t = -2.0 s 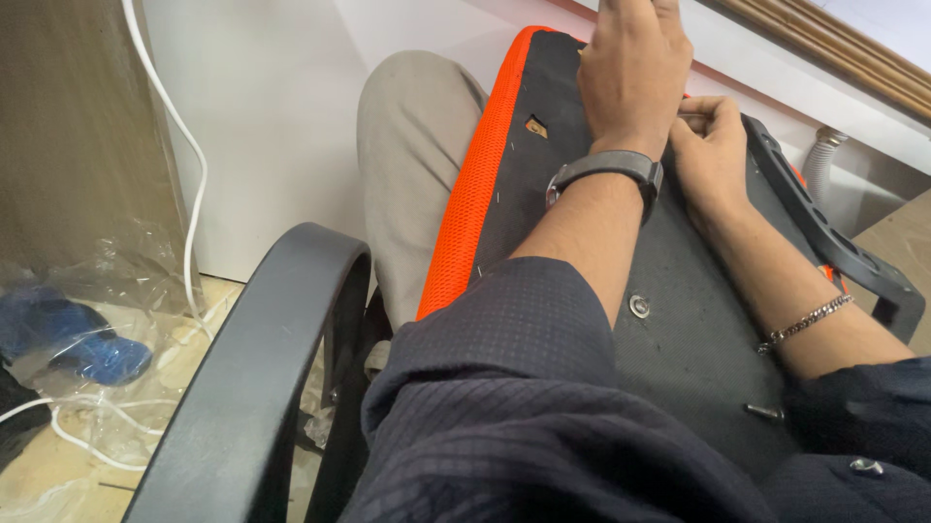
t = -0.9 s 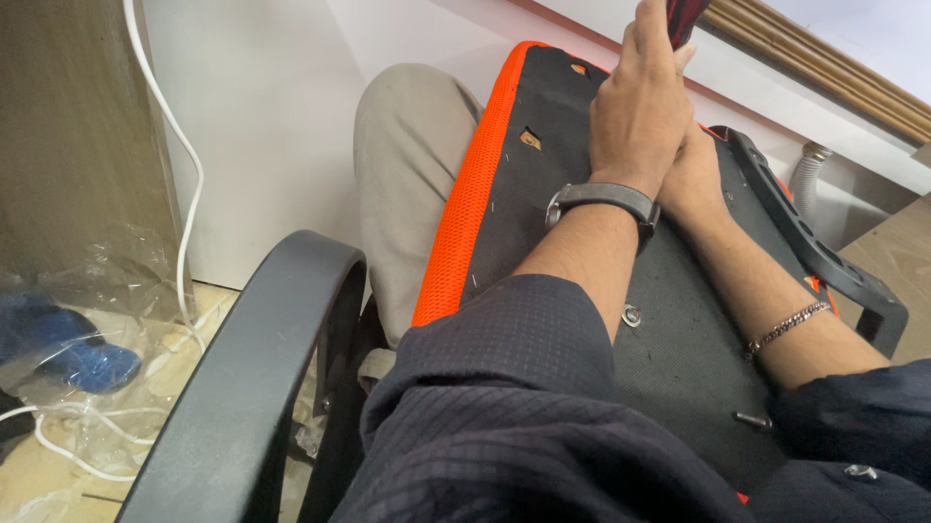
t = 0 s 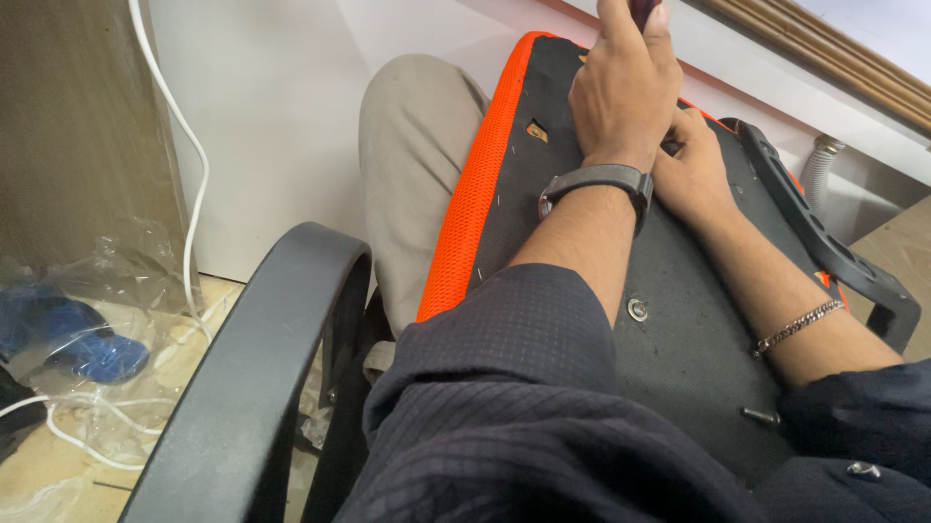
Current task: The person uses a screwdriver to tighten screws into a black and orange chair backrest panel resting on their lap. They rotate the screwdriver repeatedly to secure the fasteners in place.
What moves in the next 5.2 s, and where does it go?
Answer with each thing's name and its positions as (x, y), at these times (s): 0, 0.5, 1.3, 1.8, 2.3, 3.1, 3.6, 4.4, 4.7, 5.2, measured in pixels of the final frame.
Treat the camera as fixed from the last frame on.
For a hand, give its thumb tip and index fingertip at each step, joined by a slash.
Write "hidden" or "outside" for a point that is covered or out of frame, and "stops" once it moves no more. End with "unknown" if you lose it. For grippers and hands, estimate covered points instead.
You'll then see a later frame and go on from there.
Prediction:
red and black screwdriver: (642, 15) (652, 24) (656, 22) (654, 26) (659, 20) (650, 22) (650, 12) (657, 24) stops
left hand: (665, 10)/(624, 7) (686, 18)/(627, 18) (679, 19)/(631, 12) (677, 24)/(629, 12) (672, 23)/outside (670, 19)/(632, 10) (654, 20)/(634, 10) (675, 23)/(632, 8) (679, 24)/(630, 25) (683, 28)/(632, 30)
right hand: (630, 138)/(636, 126) (629, 139)/(638, 130) (628, 140)/(638, 127) (627, 139)/(637, 125) (629, 137)/(638, 118) (630, 153)/(623, 147) stops

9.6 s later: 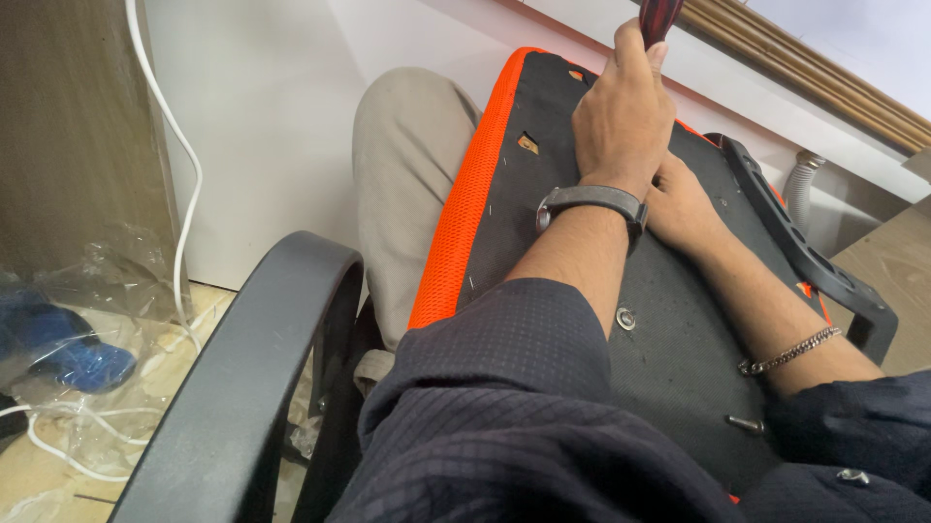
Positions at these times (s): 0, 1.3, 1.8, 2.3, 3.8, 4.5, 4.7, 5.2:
red and black screwdriver: (653, 32) (645, 36) (652, 44) (653, 47) (617, 40) (646, 41) (652, 45) (635, 43)
left hand: (662, 46)/(636, 27) (660, 45)/(633, 35) (674, 46)/(633, 49) (680, 43)/(632, 46) (644, 41)/(594, 21) (671, 44)/(629, 20) (679, 48)/(635, 48) (657, 44)/(612, 33)
right hand: (620, 172)/(621, 161) (620, 174)/(622, 157) (625, 176)/(625, 163) (623, 177)/(623, 156) (637, 175)/(635, 143) stops

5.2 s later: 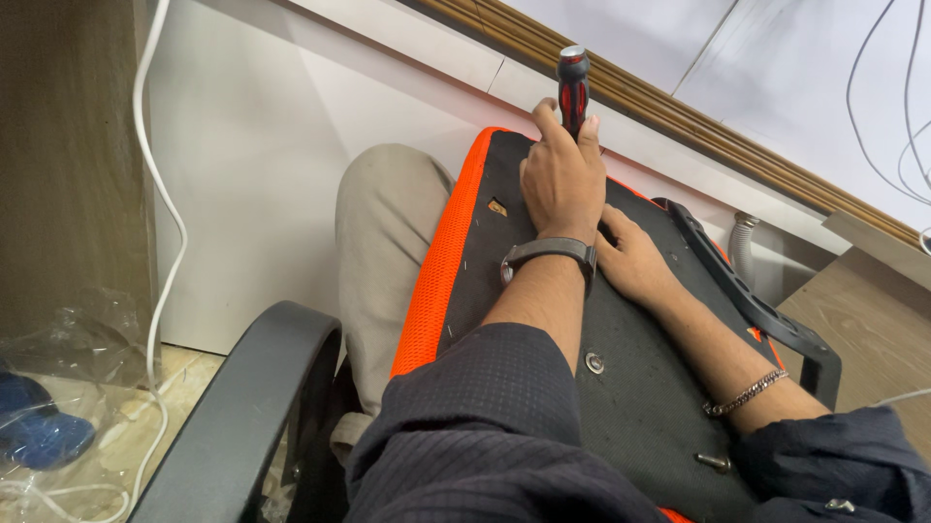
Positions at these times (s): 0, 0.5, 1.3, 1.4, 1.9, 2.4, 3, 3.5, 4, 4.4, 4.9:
red and black screwdriver: (573, 121) (562, 118) (594, 123) (594, 122) (600, 125) (593, 124) (596, 127) (570, 119) (553, 116) (560, 106) (584, 113)
left hand: (591, 122)/(554, 112) (581, 116)/(555, 114) (613, 126)/(576, 120) (612, 127)/(578, 122) (615, 132)/(584, 125) (612, 124)/(574, 122) (617, 123)/(578, 118) (596, 116)/(552, 114) (573, 109)/(539, 115) (572, 110)/(553, 109) (598, 112)/(566, 105)

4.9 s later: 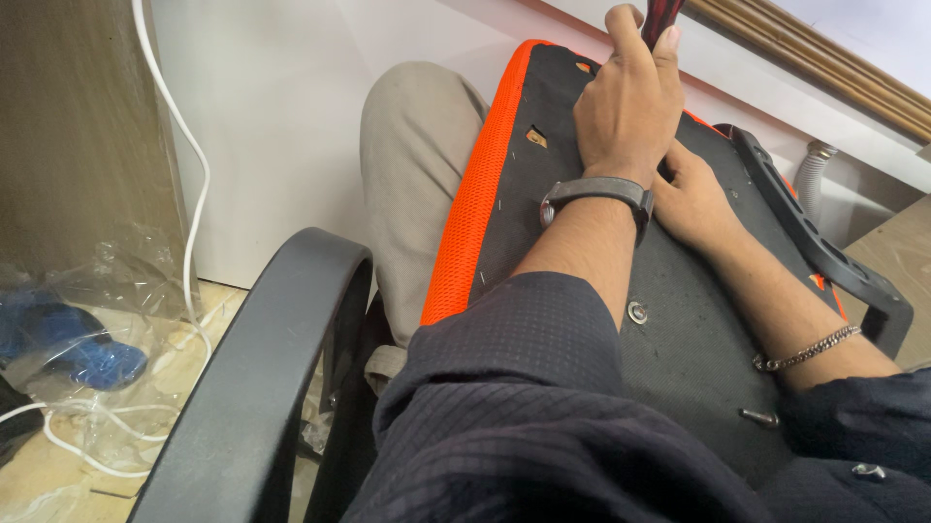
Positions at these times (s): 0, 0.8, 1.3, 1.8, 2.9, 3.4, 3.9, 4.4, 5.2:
left hand: (673, 28)/(632, 21) (666, 29)/(636, 31) (684, 36)/(636, 24) (677, 34)/(642, 26) (687, 31)/(646, 41) (681, 27)/(636, 36) (688, 28)/(644, 29) (687, 29)/(639, 31) (684, 22)/(635, 28)

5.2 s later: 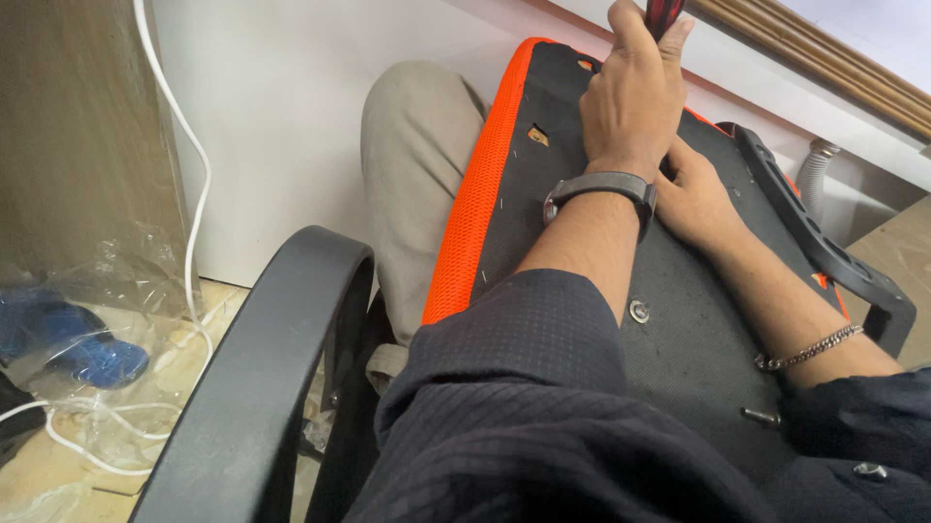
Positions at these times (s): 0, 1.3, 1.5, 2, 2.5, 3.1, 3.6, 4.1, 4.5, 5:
red and black screwdriver: (659, 25) (710, 68) (727, 77) (761, 58) (760, 97) (753, 83) (750, 79) (736, 74) (756, 82) (763, 98)
left hand: (685, 19)/(637, 25) (682, 86)/(681, 67) (695, 116)/(679, 108) (686, 107)/(680, 110) (627, 125)/(631, 120) (646, 124)/(640, 125) (657, 136)/(646, 132) (657, 132)/(643, 125) (670, 119)/(655, 124) (648, 132)/(649, 129)
right hand: (633, 159)/(636, 139) (686, 79)/(687, 85) (714, 89)/(719, 90) (750, 66)/(760, 56) (752, 92)/(748, 103) (701, 92)/(701, 83) (692, 89)/(668, 109) (675, 95)/(668, 118) (735, 79)/(713, 88) (765, 90)/(752, 91)

